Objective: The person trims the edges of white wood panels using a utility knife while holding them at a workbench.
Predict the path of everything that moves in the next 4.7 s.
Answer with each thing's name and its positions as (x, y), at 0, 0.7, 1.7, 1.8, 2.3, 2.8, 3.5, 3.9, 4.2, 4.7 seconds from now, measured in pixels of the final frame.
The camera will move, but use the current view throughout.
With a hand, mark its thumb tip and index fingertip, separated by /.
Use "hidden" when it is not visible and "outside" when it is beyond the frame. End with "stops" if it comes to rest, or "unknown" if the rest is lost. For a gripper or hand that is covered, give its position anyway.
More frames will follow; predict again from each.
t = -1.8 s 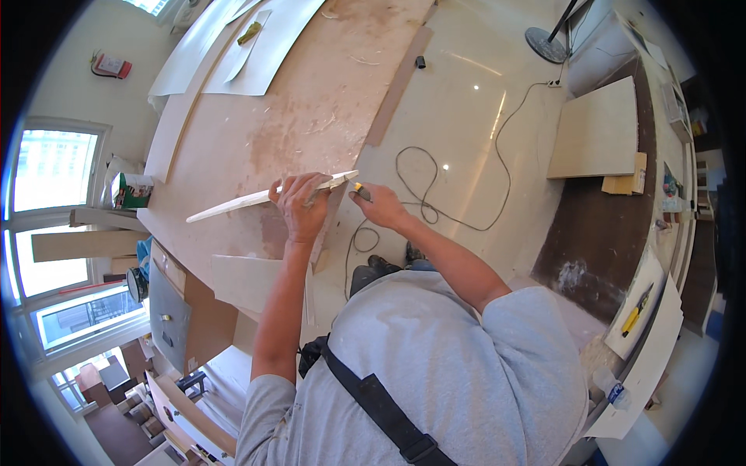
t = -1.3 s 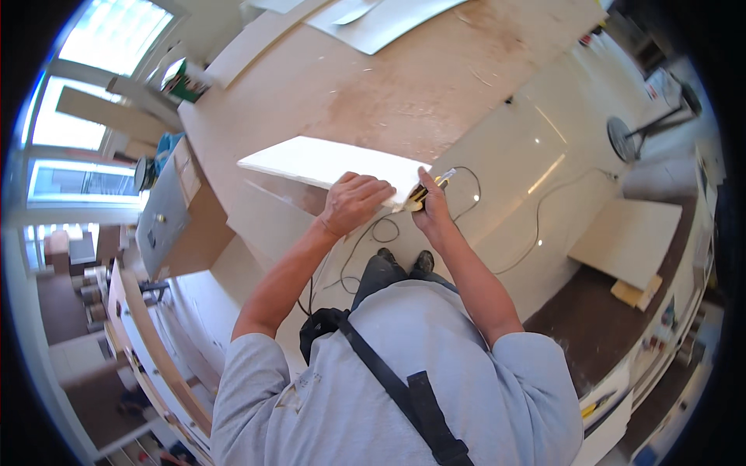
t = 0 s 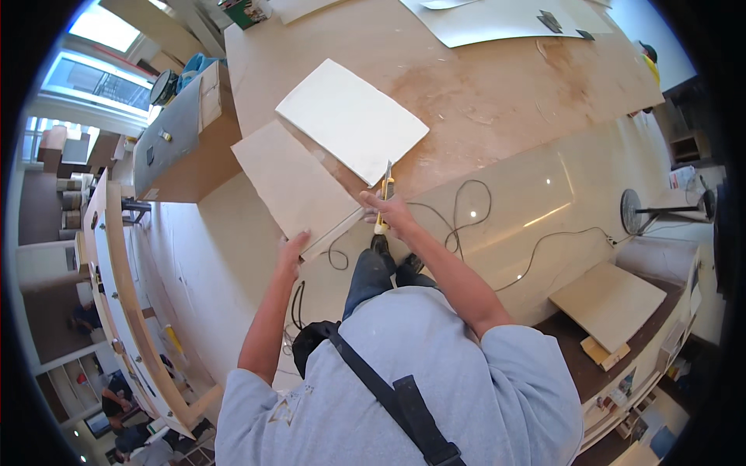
yellow utility knife: (385, 196) (473, 144) (520, 198) (498, 207) (476, 211) (463, 211) (479, 205) (466, 201) (480, 218) (473, 205)
white wood panel: (298, 189) (395, 113) (495, 139) (497, 143) (481, 159) (472, 167) (477, 177) (475, 173) (472, 175) (469, 177)
left hand: (304, 223)/(304, 223) (355, 191)/(352, 173) (482, 123)/(490, 118) (469, 140)/(491, 143) (448, 172)/(470, 173) (435, 198)/(461, 191) (451, 204)/(467, 201) (436, 212)/(462, 204) (437, 227)/(458, 216) (436, 228)/(457, 219)
right hand: (369, 188)/(380, 194) (433, 144)/(453, 144) (512, 186)/(510, 195) (494, 191)/(487, 198) (469, 203)/(473, 210) (458, 211)/(468, 209) (476, 207)/(483, 206) (473, 203)/(478, 205) (479, 215)/(481, 215) (466, 208)/(473, 203)

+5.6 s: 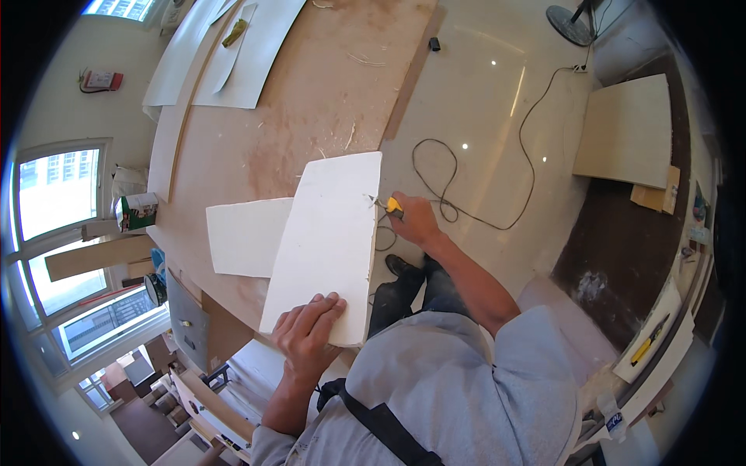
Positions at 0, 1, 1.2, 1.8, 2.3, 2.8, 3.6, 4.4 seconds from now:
yellow utility knife: (393, 206) (393, 190) (399, 178) (392, 181) (394, 178) (398, 227) (349, 173) (399, 204)
white wood panel: (329, 241) (331, 239) (331, 240) (330, 240) (331, 240) (331, 243) (249, 209) (278, 279)
left hand: (337, 316)/(339, 301) (341, 321)/(341, 305) (341, 321)/(340, 305) (344, 321)/(340, 306) (342, 320)/(342, 308) (348, 316)/(343, 298) (203, 291)/(137, 279) (247, 325)/(240, 317)
right hand: (391, 211)/(395, 202) (392, 194)/(398, 190) (404, 185)/(409, 182) (390, 184)/(396, 181) (402, 185)/(407, 183) (387, 230)/(398, 227) (340, 220)/(336, 187) (383, 213)/(399, 205)

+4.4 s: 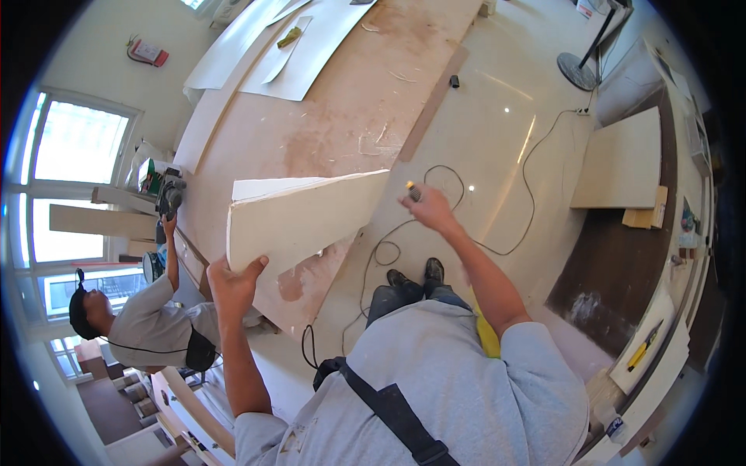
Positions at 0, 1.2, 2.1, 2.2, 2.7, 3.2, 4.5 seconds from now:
yellow utility knife: (413, 190) (360, 177) (382, 170) (374, 170) (426, 170) (384, 177) (362, 163)
white wood panel: (303, 221) (297, 210) (290, 216) (293, 216) (297, 220) (300, 215) (324, 243)
left hand: (263, 258)/(256, 252) (261, 240)/(252, 229) (259, 241)/(256, 230) (260, 244)/(258, 231) (251, 256)/(247, 247) (250, 251)/(246, 244) (289, 303)/(282, 298)
right hand: (399, 194)/(412, 193) (354, 178)/(367, 178) (383, 169)/(388, 165) (374, 172)/(379, 166) (427, 178)/(432, 180) (383, 179)/(389, 175) (349, 167)/(356, 171)

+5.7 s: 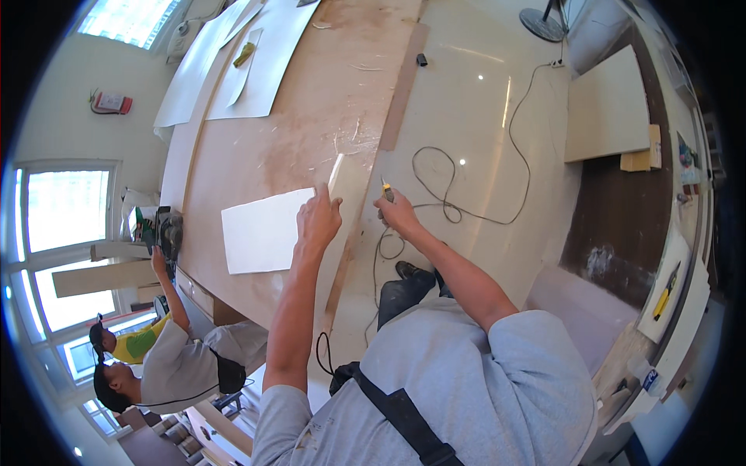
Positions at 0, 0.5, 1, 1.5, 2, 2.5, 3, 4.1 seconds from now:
yellow utility knife: (387, 191) (373, 167) (370, 173) (374, 177) (396, 218) (373, 180) (416, 230) (402, 177)
right hand: (375, 196)/(380, 200) (367, 170)/(375, 173) (370, 178)/(374, 180) (369, 181)/(374, 187) (389, 217)/(395, 219) (367, 182)/(372, 187) (408, 225)/(414, 228) (392, 174)/(394, 187)

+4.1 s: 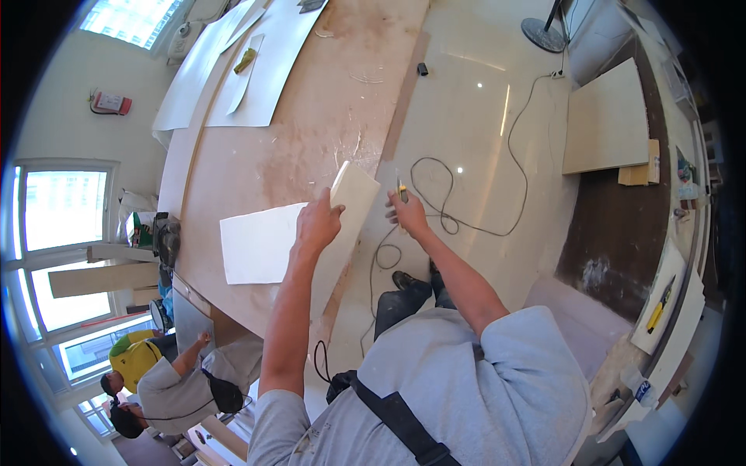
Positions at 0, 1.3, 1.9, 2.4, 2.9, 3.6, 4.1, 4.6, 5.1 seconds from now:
yellow utility knife: (402, 192) (389, 220) (394, 201) (397, 202) (395, 205) (411, 207) (390, 212) (438, 195) (452, 160)
white wood panel: (346, 226) (305, 204) (316, 182) (314, 183) (313, 184) (310, 188) (308, 199) (325, 206) (334, 232)
left hand: (338, 206)/(327, 193) (303, 214)/(317, 196) (312, 189)/(330, 177) (324, 194)/(343, 181) (325, 202)/(343, 185) (326, 206)/(343, 187) (328, 222)/(347, 197) (259, 218)/(221, 207) (244, 254)/(246, 242)
right hand: (392, 190)/(394, 201) (382, 192)/(376, 210) (387, 205)/(394, 203) (399, 212)/(405, 211) (390, 206)/(397, 206) (403, 204)/(403, 213) (373, 200)/(367, 194) (422, 209)/(408, 185) (438, 165)/(426, 162)

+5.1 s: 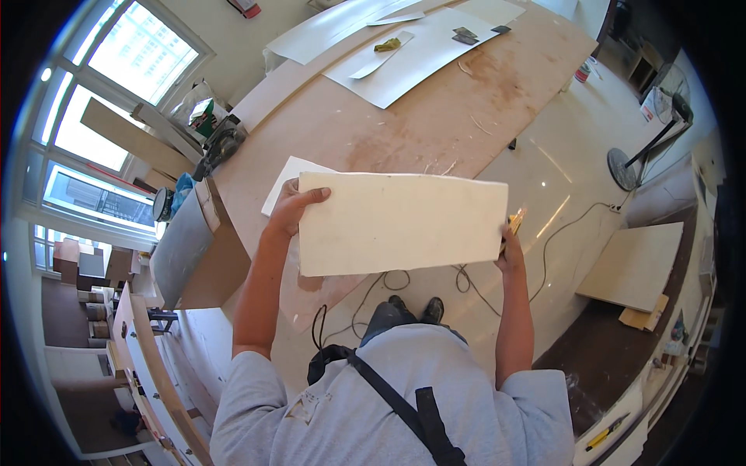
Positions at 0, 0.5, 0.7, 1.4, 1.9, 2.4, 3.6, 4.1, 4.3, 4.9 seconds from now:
yellow utility knife: (514, 225) (438, 237) (412, 230) (439, 210) (438, 240) (467, 239) (438, 236) (433, 233) (474, 269) (434, 236)
white wood panel: (403, 223) (363, 201) (366, 202) (393, 196) (410, 206) (402, 214) (399, 224) stops
left hand: (328, 191)/(330, 183) (315, 180)/(317, 177) (313, 182)/(317, 179) (372, 207)/(395, 175) (378, 230)/(409, 213) (369, 247)/(397, 225) (365, 258)/(394, 238) (357, 265)/(389, 238) (358, 257)/(383, 234) (366, 263)/(393, 238)
right hand: (503, 221)/(493, 215) (434, 218)/(427, 226) (405, 206)/(399, 215) (429, 193)/(426, 200) (433, 238)/(439, 241) (455, 239)/(462, 236) (436, 237)/(441, 236) (440, 237)/(443, 236) (467, 265)/(470, 264) (431, 238)/(436, 237)

